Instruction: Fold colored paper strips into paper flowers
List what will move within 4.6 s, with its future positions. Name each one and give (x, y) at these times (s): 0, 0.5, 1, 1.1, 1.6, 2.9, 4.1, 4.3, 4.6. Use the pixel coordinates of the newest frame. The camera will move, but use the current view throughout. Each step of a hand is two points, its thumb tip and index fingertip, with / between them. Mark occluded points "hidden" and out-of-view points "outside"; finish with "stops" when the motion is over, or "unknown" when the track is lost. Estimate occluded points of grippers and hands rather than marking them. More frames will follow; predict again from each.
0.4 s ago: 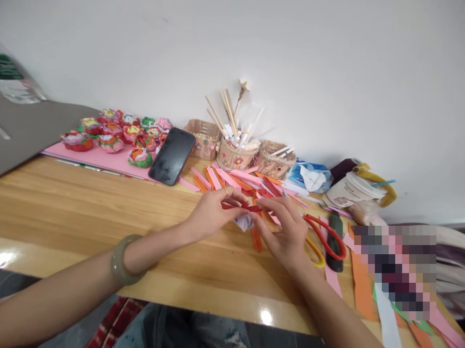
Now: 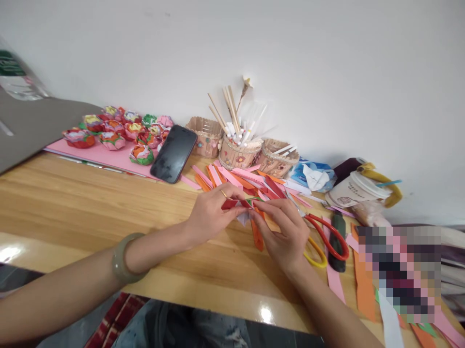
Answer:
red and white paper flower: (244, 210) (246, 212) (247, 218) (247, 219) (244, 219) (246, 201) (250, 203) (247, 210) (245, 213)
left hand: (246, 207)/(244, 201) (247, 210)/(245, 206) (253, 212)/(244, 212) (252, 211)/(244, 210) (245, 213)/(244, 205) (239, 192)/(239, 196) (245, 194)/(241, 194) (244, 201)/(244, 199) (251, 210)/(246, 202)
right hand: (254, 210)/(251, 203) (256, 211)/(252, 213) (255, 210)/(254, 214) (255, 208)/(255, 212) (248, 209)/(250, 211) (245, 207)/(247, 218) (262, 199)/(255, 196) (254, 206)/(251, 204) (251, 209)/(251, 207)

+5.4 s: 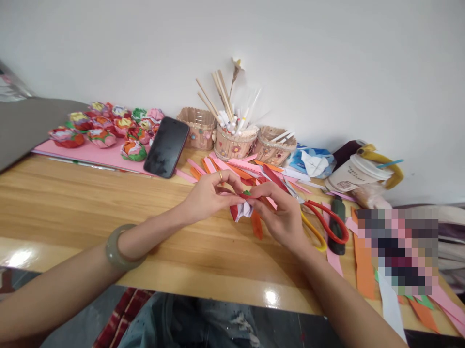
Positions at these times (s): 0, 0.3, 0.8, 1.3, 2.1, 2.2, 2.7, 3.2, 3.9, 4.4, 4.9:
red and white paper flower: (243, 206) (244, 206) (244, 206) (241, 205) (243, 203) (243, 203) (245, 204) (243, 205) (243, 205) (244, 196) (240, 194)
left hand: (247, 200)/(241, 192) (247, 201)/(242, 199) (247, 201)/(243, 199) (244, 196)/(237, 194) (242, 194)/(243, 188) (242, 192)/(242, 188) (239, 195)/(244, 195) (238, 196)/(240, 196) (242, 192)/(247, 188) (236, 188)/(240, 190) (235, 183)/(233, 187)
right hand: (251, 199)/(250, 201) (255, 205)/(247, 206) (255, 203)/(248, 205) (248, 200)/(247, 199) (254, 197)/(252, 202) (255, 196)/(252, 201) (252, 195)/(250, 196) (251, 198)/(248, 195) (254, 198)/(249, 200) (247, 193)/(247, 202) (242, 199)/(244, 208)

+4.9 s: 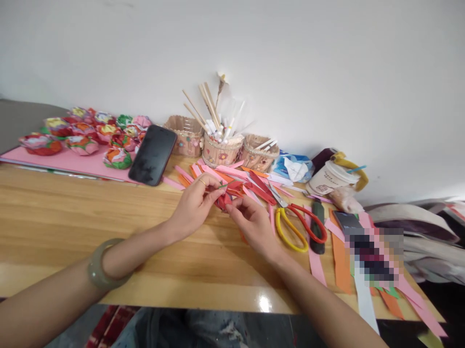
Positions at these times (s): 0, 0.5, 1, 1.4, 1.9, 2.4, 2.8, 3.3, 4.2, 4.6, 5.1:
red and white paper flower: (225, 199) (230, 200) (222, 201) (222, 200) (227, 206) (226, 213) (226, 212) (223, 219) (223, 218) (223, 219) (220, 222)
left hand: (220, 189)/(218, 192) (226, 199)/(238, 201) (222, 188)/(233, 191) (221, 188)/(229, 190) (227, 190)/(223, 195) (228, 202)/(227, 198) (230, 203)/(227, 201) (230, 205)/(224, 202) (230, 210)/(226, 205) (229, 211)/(225, 206) (228, 211)/(224, 208)
right hand: (226, 205)/(229, 213) (232, 202)/(233, 210) (227, 199)/(234, 212) (227, 200)/(232, 211) (241, 193)/(237, 189) (229, 202)/(228, 200) (230, 201)/(233, 203) (228, 207)/(234, 208) (231, 211)/(236, 210) (230, 212)/(235, 210) (228, 212)/(232, 211)

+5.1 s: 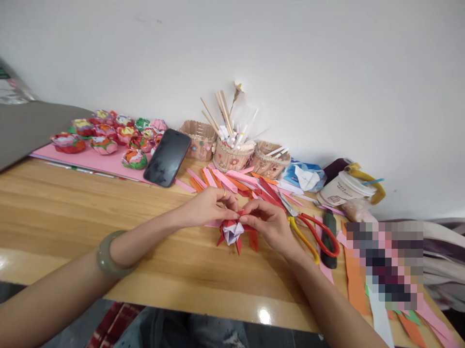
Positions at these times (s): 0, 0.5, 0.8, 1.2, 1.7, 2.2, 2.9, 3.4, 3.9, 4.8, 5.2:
red and white paper flower: (232, 228) (232, 230) (233, 224) (241, 222) (238, 210) (238, 206) (233, 200) (239, 214) (243, 214) (242, 213) (236, 227)
left hand: (240, 218)/(236, 214) (239, 217)/(237, 214) (236, 212)/(236, 214) (239, 205)/(243, 199) (237, 201)/(238, 206) (236, 195)/(235, 198) (232, 186)/(228, 189) (241, 200)/(238, 200) (239, 207)/(241, 206) (238, 209)/(236, 215) (241, 225)/(239, 219)
right hand: (240, 218)/(244, 217) (241, 218)/(243, 217) (243, 215)/(240, 217) (250, 215)/(245, 219) (244, 204)/(245, 215) (241, 208)/(240, 216) (243, 212)/(251, 224) (250, 205)/(248, 198) (249, 211)/(250, 207) (245, 214)/(250, 216) (241, 223)/(248, 225)

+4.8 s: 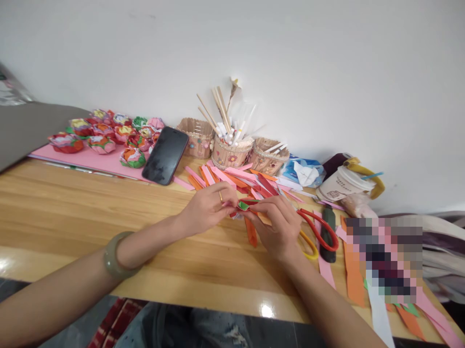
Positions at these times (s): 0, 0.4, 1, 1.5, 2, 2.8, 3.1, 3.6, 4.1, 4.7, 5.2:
red and white paper flower: (240, 209) (234, 223) (234, 225) (233, 229) (232, 223) (232, 222) (233, 222) (237, 212) (234, 208) stops
left hand: (237, 205)/(235, 211) (239, 221)/(237, 215) (240, 210)/(239, 210) (238, 215)/(240, 212) (236, 212)/(235, 205) (232, 207)/(232, 209) (233, 206)/(238, 211) (240, 200)/(237, 199) (233, 195)/(231, 198) (230, 191)/(226, 193) (229, 188)/(225, 190)
right hand: (244, 210)/(248, 211) (240, 219)/(246, 220) (241, 212)/(246, 212) (240, 218)/(243, 214) (239, 210)/(241, 211) (244, 212)/(244, 219) (244, 211)/(246, 222) (249, 207)/(247, 213) (236, 207)/(239, 219) (237, 207)/(242, 222) (238, 206)/(245, 222)

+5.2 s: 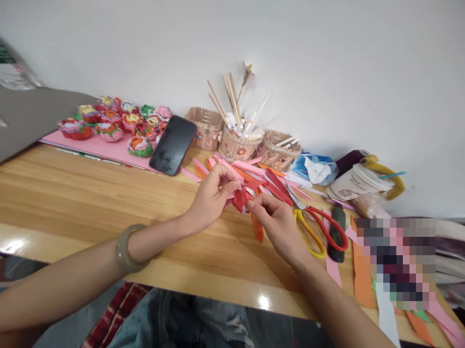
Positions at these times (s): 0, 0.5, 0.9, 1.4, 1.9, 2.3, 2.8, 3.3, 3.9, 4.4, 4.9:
red and white paper flower: (241, 199) (249, 192) (246, 204) (246, 204) (245, 219) (243, 215) (242, 208) (242, 214) (245, 212) (244, 196) (243, 194)
left hand: (238, 181)/(234, 183) (242, 177)/(231, 178) (249, 195)/(248, 190) (247, 197)/(242, 196) (250, 206)/(244, 201) (247, 200)/(244, 198) (245, 195)/(243, 194) (238, 202)/(242, 202) (249, 191)/(245, 194) (247, 188)/(242, 191) (241, 181)/(238, 184)
right hand: (247, 200)/(253, 217) (265, 188)/(259, 184) (252, 199)/(250, 191) (255, 200)/(251, 198) (252, 200)/(251, 203) (250, 202)/(249, 203) (250, 202)/(248, 200) (251, 206)/(248, 206) (255, 203)/(251, 207) (251, 195)/(251, 209) (249, 198)/(253, 212)

